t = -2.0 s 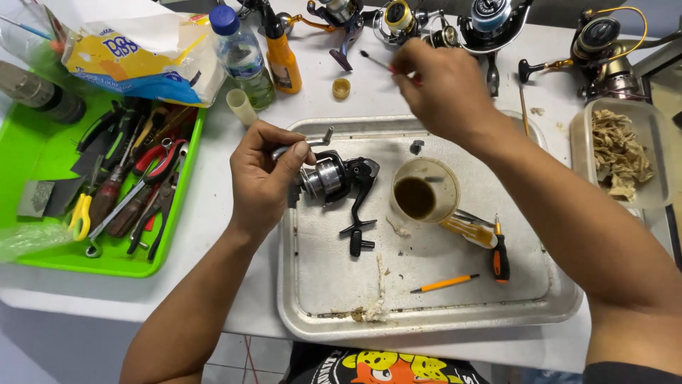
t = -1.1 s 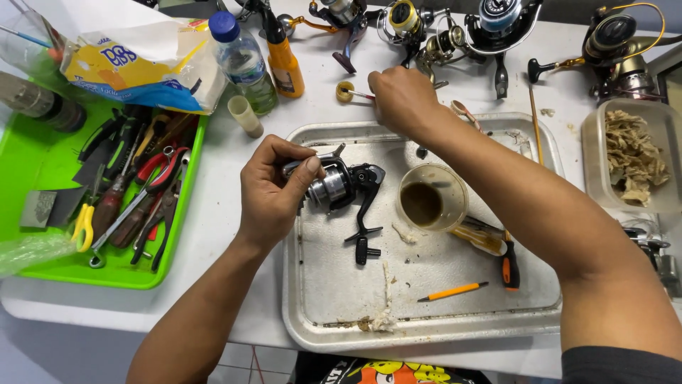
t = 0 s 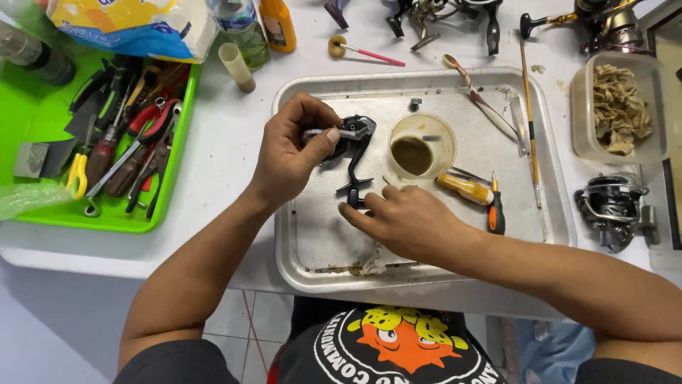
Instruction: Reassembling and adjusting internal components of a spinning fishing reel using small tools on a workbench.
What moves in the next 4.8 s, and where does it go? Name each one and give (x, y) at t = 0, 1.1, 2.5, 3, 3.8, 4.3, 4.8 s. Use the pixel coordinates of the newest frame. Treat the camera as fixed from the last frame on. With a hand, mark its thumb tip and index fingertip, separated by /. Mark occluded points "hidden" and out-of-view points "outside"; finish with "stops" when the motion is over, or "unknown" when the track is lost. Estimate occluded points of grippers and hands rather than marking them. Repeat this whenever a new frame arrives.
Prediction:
silver reel crank arm: (330, 133) (357, 166) (355, 170) (354, 165) (361, 181) (353, 155) (363, 169)
black reel handle knob: (354, 198) (428, 151) (403, 166) (399, 162) (407, 176) (392, 154) (398, 176)
left hand: (333, 130)/(335, 120) (369, 165)/(371, 147) (365, 175)/(364, 153) (359, 172)/(358, 156) (368, 185)/(380, 178) (349, 164)/(348, 151) (352, 174)/(355, 161)
right hand: (374, 215)/(351, 206) (420, 156)/(439, 133) (435, 197)/(429, 137) (426, 193)/(427, 142) (428, 197)/(432, 190) (420, 235)/(412, 199) (433, 216)/(438, 166)

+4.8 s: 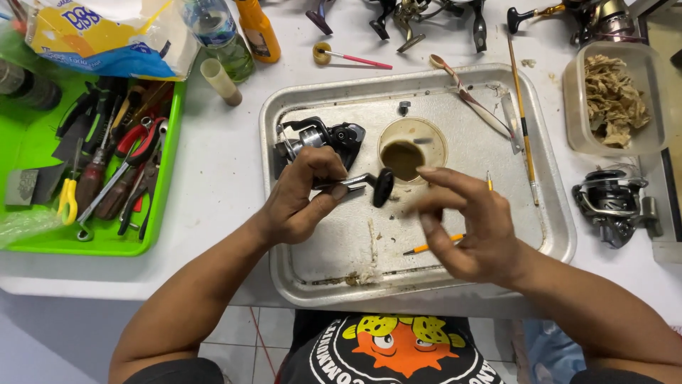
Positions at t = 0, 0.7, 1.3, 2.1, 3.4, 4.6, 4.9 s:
right hand: (421, 227)/(421, 177) (428, 205)/(415, 167) (436, 184)/(425, 157) (428, 201)/(415, 170) (428, 221)/(408, 201) (437, 212)/(424, 220) (435, 208)/(421, 208)

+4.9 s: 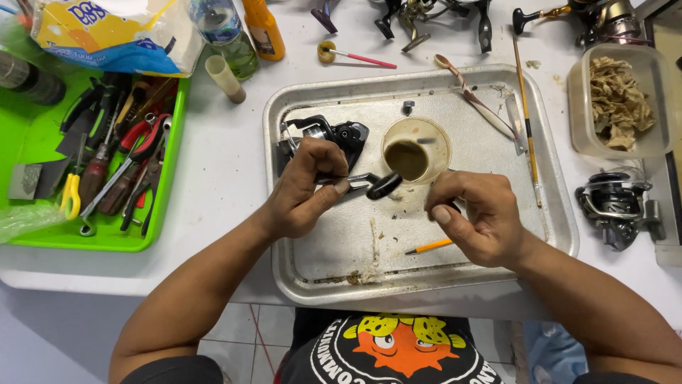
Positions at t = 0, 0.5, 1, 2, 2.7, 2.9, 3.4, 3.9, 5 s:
silver reel crank arm: (347, 180) (347, 178) (348, 180) (329, 183) hidden hidden hidden hidden (349, 207)
black reel handle knob: (385, 186) (381, 183) (384, 186) (350, 175) (348, 184) (354, 197) (364, 205) (352, 166) (378, 202)
translucent yellow screwdriver handle: (467, 196) (467, 196) (467, 196) (467, 196) (456, 183) (446, 197) (406, 199) (376, 180) (384, 209)
orange screwdriver shaft: (432, 245) (432, 245) (432, 245) (432, 245) (432, 245) (432, 245) (432, 245) (431, 224) (411, 206)
left hand: (338, 181)/(341, 165) (337, 179)/(340, 163) (340, 182)/(345, 165) (371, 200)/(348, 182) (373, 192)/(339, 190) (382, 205)/(350, 204) (393, 219)/(398, 194) (377, 200)/(377, 175) (389, 219)/(387, 204)
right hand: (439, 208)/(425, 207) (442, 214)/(429, 215) (435, 180)/(436, 193) (449, 223)/(450, 215) (456, 202)/(466, 183) (448, 213)/(450, 193) (425, 234)/(421, 212) (439, 236)/(433, 228) (422, 206)/(424, 198)

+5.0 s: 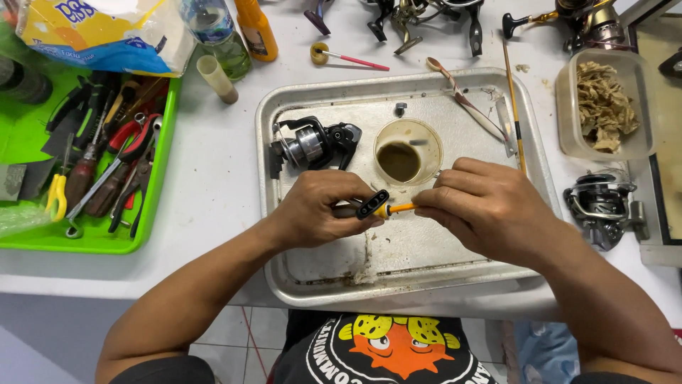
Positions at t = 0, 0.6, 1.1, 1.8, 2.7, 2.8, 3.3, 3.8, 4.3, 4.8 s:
silver reel crank arm: (343, 209) (342, 203) hidden hidden (348, 194) (350, 197) hidden hidden hidden hidden
black reel handle knob: (372, 204) (370, 198) (325, 160) (358, 180) (364, 201) (365, 205) (365, 207) (359, 195) (366, 199) (338, 177)
translucent yellow screwdriver handle: (378, 211) (378, 203) (349, 171) (367, 212) (437, 219) (434, 220) (407, 222) (435, 212) (417, 217) hidden
orange screwdriver shaft: (405, 208) (393, 203) (391, 155) (399, 167) (407, 212) (407, 214) (388, 220) (431, 200) (418, 229) (407, 204)
left hand: (383, 221)/(381, 206) (383, 216)/(379, 199) (354, 186)/(353, 170) (382, 207)/(383, 187) (383, 208)/(378, 190) (379, 204)/(375, 188) (370, 204)/(374, 189) (374, 202)/(377, 191) (390, 222)/(389, 216) (372, 201)/(375, 196)
right hand: (416, 208)/(418, 200) (400, 210)/(406, 193) (401, 219)/(399, 209) (386, 213)/(392, 191) (426, 220)/(416, 211) (423, 221)/(413, 212) (398, 226)/(391, 213) (415, 218)/(412, 208) (397, 219)/(394, 212) (428, 217)/(405, 195)

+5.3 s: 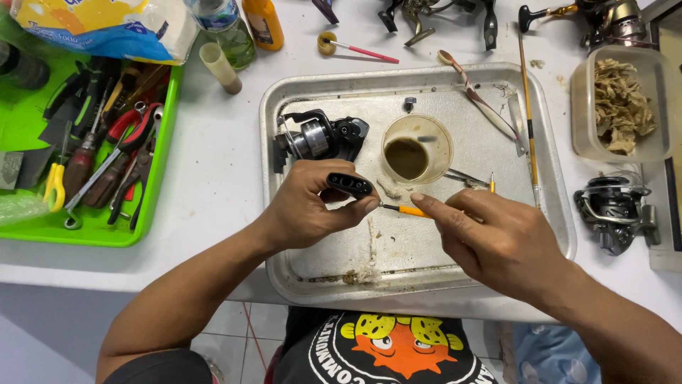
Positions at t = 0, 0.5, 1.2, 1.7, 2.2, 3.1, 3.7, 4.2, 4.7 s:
silver reel crank arm: hidden hidden (343, 181) (328, 168) (315, 156) hidden hidden hidden hidden
black reel handle knob: (350, 183) (357, 181) (358, 166) (359, 165) (351, 152) (347, 147) (352, 150) (358, 154) (361, 158)
translucent yellow screwdriver handle: hidden hidden hidden (472, 211) (447, 221) (424, 215) (424, 212) (430, 205) (428, 202)
orange screwdriver shaft: (409, 210) (403, 201) (419, 189) (432, 197) (402, 185) (384, 179) (383, 179) (390, 177) (388, 176)
left hand: (378, 201)/(372, 205) (376, 196)/(362, 199) (359, 186)/(363, 162) (347, 159)/(357, 142) (337, 148)/(340, 128) (329, 136)/(330, 120) (331, 138)/(334, 120) (329, 139)/(338, 126) (334, 142)/(343, 131)
right hand: (450, 216)/(418, 199) (438, 207)/(411, 190) (447, 196)/(425, 178) (446, 213)/(444, 196) (422, 224)/(424, 196) (400, 214)/(400, 185) (396, 213)/(397, 183) (405, 208)/(400, 178) (404, 202)/(409, 189)

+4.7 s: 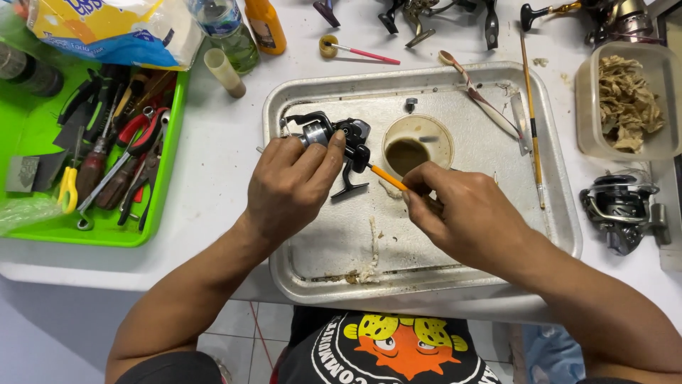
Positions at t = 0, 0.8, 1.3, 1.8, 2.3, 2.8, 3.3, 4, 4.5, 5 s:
black reel handle knob: (360, 159) (372, 173) (378, 177) (379, 181) (381, 184) (383, 186) (385, 189) (356, 175) (361, 168) (356, 161)
translucent yellow screwdriver handle: (428, 203) hidden hidden hidden hidden hidden hidden hidden (485, 188) (470, 197)
orange screwdriver shaft: (388, 177) (394, 188) (395, 191) (398, 194) (398, 197) (403, 200) (398, 197) (458, 173) (452, 155) (407, 179)
left hand: (333, 143)/(342, 133) (350, 156)/(355, 152) (359, 155)/(354, 166) (363, 163)/(360, 168) (362, 168)/(362, 169) (363, 172)/(366, 171) (366, 171)/(364, 176) (354, 173)/(356, 152) (351, 167)/(360, 148) (343, 158)/(355, 138)
right hand: (404, 202)/(409, 190) (403, 200)/(415, 203) (404, 199)/(410, 204) (404, 203)/(410, 204) (402, 205)/(408, 200) (402, 209)/(409, 201) (404, 201)/(410, 213) (462, 198)/(441, 153) (472, 210)/(464, 148) (470, 199)/(462, 177)

